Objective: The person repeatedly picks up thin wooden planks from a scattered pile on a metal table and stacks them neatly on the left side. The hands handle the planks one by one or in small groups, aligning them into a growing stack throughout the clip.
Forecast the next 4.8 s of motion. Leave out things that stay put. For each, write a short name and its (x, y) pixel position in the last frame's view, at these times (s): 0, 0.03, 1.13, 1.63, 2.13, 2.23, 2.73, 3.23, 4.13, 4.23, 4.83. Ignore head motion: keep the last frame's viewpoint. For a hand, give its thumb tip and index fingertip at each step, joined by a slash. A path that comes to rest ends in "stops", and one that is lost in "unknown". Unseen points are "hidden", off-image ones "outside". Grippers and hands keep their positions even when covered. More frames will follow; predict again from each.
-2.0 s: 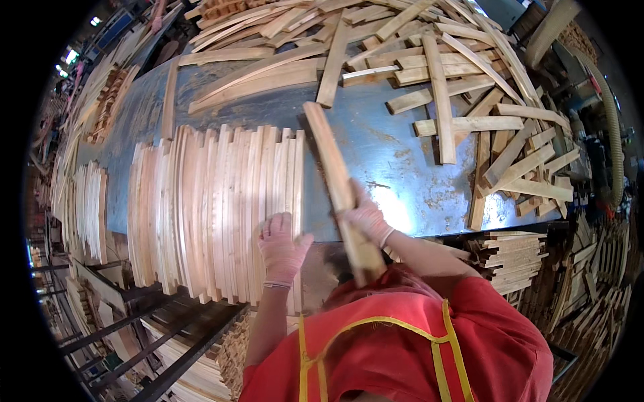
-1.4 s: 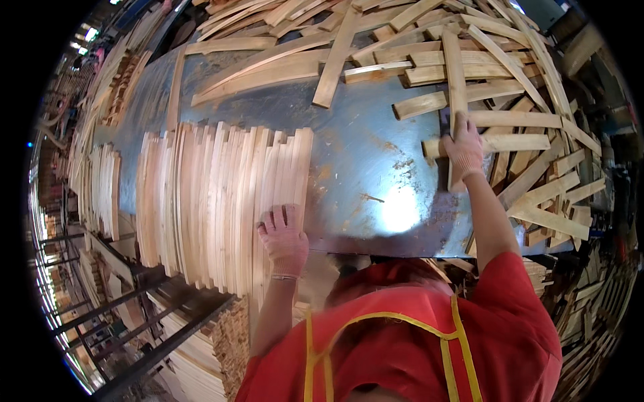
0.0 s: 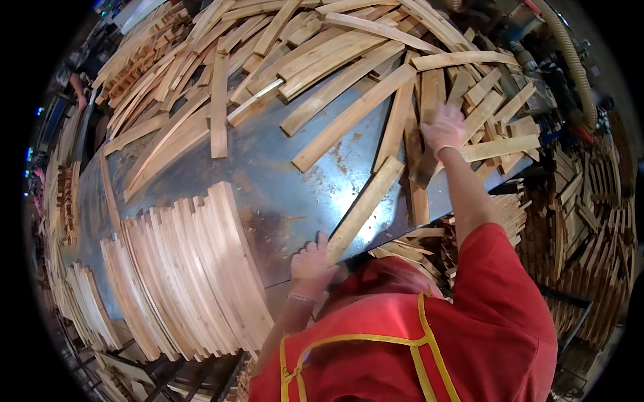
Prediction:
yellowish wooden plank: (362, 209) (364, 208) (251, 248) (251, 248) hidden hidden hidden hidden hidden hidden hidden
dark wooden plank: (443, 126) (443, 125) (259, 244) (254, 245) (254, 245) (254, 245) (254, 245) hidden hidden hidden hidden
tan wooden plank: (354, 116) (354, 116) (313, 153) (318, 182) (256, 242) (259, 241) (259, 241) hidden hidden hidden hidden
tan wooden plank: (342, 85) (342, 85) (342, 85) (289, 136) (270, 221) (252, 236) (248, 238) (248, 238) hidden hidden hidden
tan wooden plank: hidden hidden (335, 80) (335, 80) (335, 80) (335, 80) (306, 169) (307, 179) (288, 252) (288, 252) hidden
light wooden plank: (463, 59) (463, 59) (463, 59) (463, 59) (463, 59) (463, 59) (463, 59) (360, 111) (274, 301) (273, 302) (254, 282)
left hand: (336, 267)/(317, 236) (336, 268)/(318, 237) (280, 283)/(259, 264) (315, 254)/(294, 232) (311, 293)/(292, 279) (301, 288)/(277, 273) (291, 284)/(270, 267) (319, 260)/(292, 235) (314, 332)/(316, 332) (308, 323)/(313, 320) (313, 333)/(311, 324)
right hand: (412, 135)/(421, 116) (423, 132)/(436, 113) (300, 181)/(288, 170) (330, 81)/(330, 88) (285, 229)/(286, 203) (273, 247)/(267, 220) (297, 218)/(285, 213) (365, 118)/(344, 111) (286, 242)/(286, 220) (288, 246)/(287, 225) (269, 238)/(268, 196)

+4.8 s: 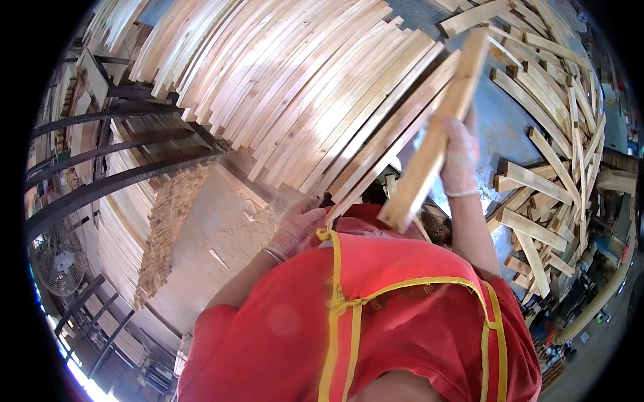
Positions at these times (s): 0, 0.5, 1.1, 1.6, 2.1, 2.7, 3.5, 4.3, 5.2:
light wooden plank: (440, 131) (425, 131) hidden hidden hidden hidden hidden hidden hidden
pair of wooden planks: hidden hidden (466, 135) (417, 120) (411, 125) (417, 123) (402, 99) (382, 73) (324, 26)
golden curved wooden plank: hidden hidden hidden (339, 84) (320, 71) (343, 75) (382, 10) stops
left hand: (327, 211)/(327, 201) (348, 190)/(351, 191) (259, 158)/(256, 153) (286, 126)/(288, 108) (307, 124)/(299, 91) (316, 57)/(327, 50) (229, 52)/(201, 34) (211, 36)/(191, 21) (238, 37)/(235, 14)
right hand: (441, 117)/(459, 98) (416, 134)/(432, 120) (446, 136)/(457, 127) (388, 134)/(422, 122) (389, 135)/(422, 124) (391, 136)/(420, 122) (375, 128)/(402, 116) (346, 93)/(373, 87) (305, 32)/(324, 34)

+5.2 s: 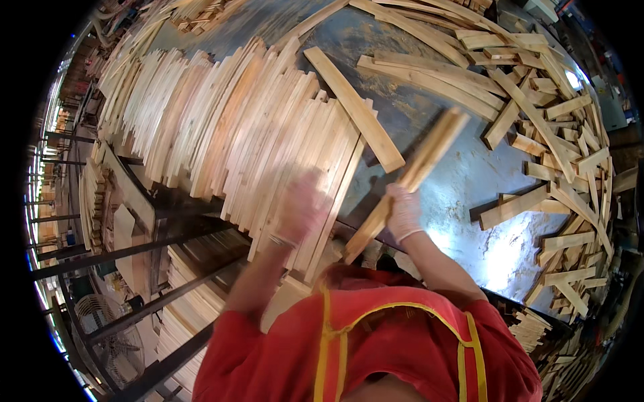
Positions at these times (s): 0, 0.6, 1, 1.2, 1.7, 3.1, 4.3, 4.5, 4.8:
pair of wooden planks: (408, 181) (516, 208) (516, 208) (516, 208) (516, 208) hidden hidden hidden hidden
golden curved wooden plank: (355, 108) (344, 97) (405, 153) (363, 176) (350, 180) (358, 198) hidden hidden hidden
light wooden planks: hidden hidden (533, 165) (533, 165) (474, 131) (454, 142) hidden hidden hidden
bundle of wooden planks: (297, 181) (297, 181) (297, 181) (297, 181) (297, 181) (297, 181) (413, 70) (375, 157) (329, 174)
left hand: (329, 200)/(315, 169) (270, 229)/(253, 219) (330, 223)/(314, 195) (359, 216)/(348, 185) (342, 212)/(345, 188) (253, 248)/(256, 248) (332, 80)/(298, 42) (318, 123)/(312, 98) (272, 184)/(274, 168)
right hand: (390, 186)/(402, 181) (373, 157)/(377, 118) (377, 224)/(391, 202) (340, 262)/(346, 247) (486, 157)/(491, 129) (447, 140)/(448, 121) (471, 101)/(489, 69) (430, 168)/(452, 130) (371, 226)/(380, 193)

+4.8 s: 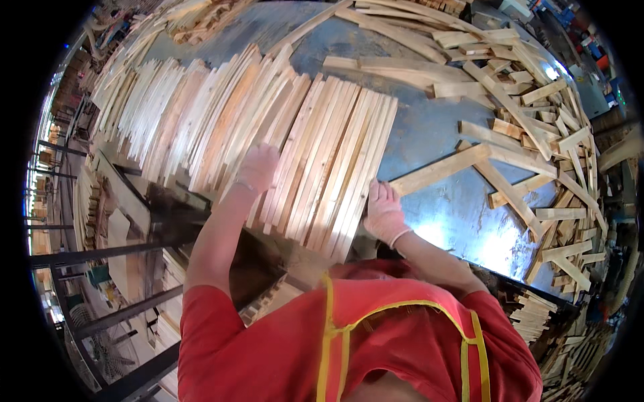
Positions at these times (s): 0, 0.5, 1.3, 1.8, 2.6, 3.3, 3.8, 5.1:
tan wooden plank: (438, 171) (450, 196) (367, 183) (367, 183) hidden hidden hidden hidden
yellowish wooden plank: hidden hidden (493, 169) (455, 176) (420, 144) (390, 175) (390, 175) hidden
yellowish curved wooden plank: hidden hidden hidden hidden hidden (463, 121) (427, 139) (429, 114)
long wooden plank: hidden hidden hidden hidden hidden (323, 161) (329, 139) (279, 125)
left hand: (272, 173)/(273, 159) (356, 211)/(356, 182) (330, 230)/(306, 212) (277, 222)/(281, 226) (391, 236)/(379, 205) (291, 234)/(298, 238) (309, 204)/(299, 193) (262, 182)/(253, 169)
right hand: (367, 212)/(374, 180) (440, 202)/(438, 188) (490, 172)/(495, 145) (448, 140)/(459, 135) (413, 147)/(408, 137) (470, 151)/(476, 137) (430, 153)/(426, 150) (319, 115)/(304, 90)

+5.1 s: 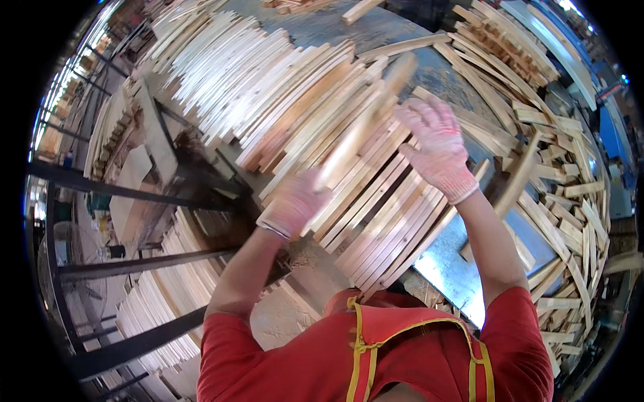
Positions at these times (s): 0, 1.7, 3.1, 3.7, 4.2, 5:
long wooden plank: (357, 136) (480, 147) (445, 193) stops
pale wooden plank: hidden (515, 152) (506, 162) (506, 162) (506, 162) (496, 219)
yellowish wooden plank: hidden (495, 244) (503, 244) (476, 255) (451, 233) (459, 223)
tan wooden plank: hidden (534, 237) (534, 237) (514, 246) (443, 239) (462, 232)
left hand: (323, 189)/(315, 170) (447, 209)/(449, 183) (438, 289)/(448, 258) (426, 273)/(428, 247) (417, 274)/(412, 248) (406, 255)/(406, 228)
right hand: (409, 147)/(405, 116) (482, 202)/(498, 187) (474, 260)/(480, 234) (523, 284)/(531, 268) (420, 260)/(421, 261) (473, 242)/(492, 223)

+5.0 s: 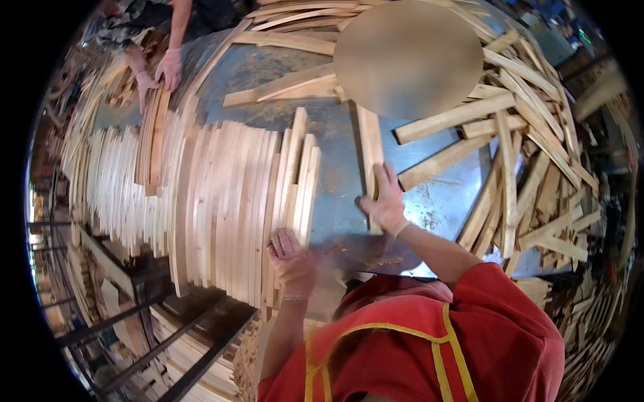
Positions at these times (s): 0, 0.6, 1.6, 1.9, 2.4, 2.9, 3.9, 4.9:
pale wooden plank: (371, 161) (312, 204) (314, 210) hidden hidden hidden hidden hidden
tan wooden plank: (443, 161) (449, 162) (342, 219) (317, 218) (316, 214) hidden hidden hidden
light wooden plank: (453, 117) (453, 117) (408, 210) (329, 220) (327, 220) (327, 220) hidden hidden
tan curved wooden plank: hidden hidden (435, 122) (435, 122) (423, 129) (407, 205) (322, 222) (322, 222)
golden wooden plank: hidden hidden (487, 172) (487, 172) (487, 172) (487, 172) (457, 181) (337, 222)
tan wooden plank: hidden hidden hidden hidden hidden (498, 121) (448, 130) (362, 232)
left hand: (307, 248)/(285, 228) (315, 242)/(299, 216) (342, 251)/(336, 238) (336, 247)/(312, 223) (324, 249)/(315, 229) (373, 263)/(359, 246) (404, 242)/(395, 210) (343, 277)/(325, 254)
right hand: (363, 200)/(377, 165) (409, 179)/(408, 165) (400, 219)/(407, 187) (327, 240)/(321, 222) (417, 133)/(410, 120) (398, 233)/(391, 219) (445, 135)/(440, 118) (413, 237)/(408, 216)

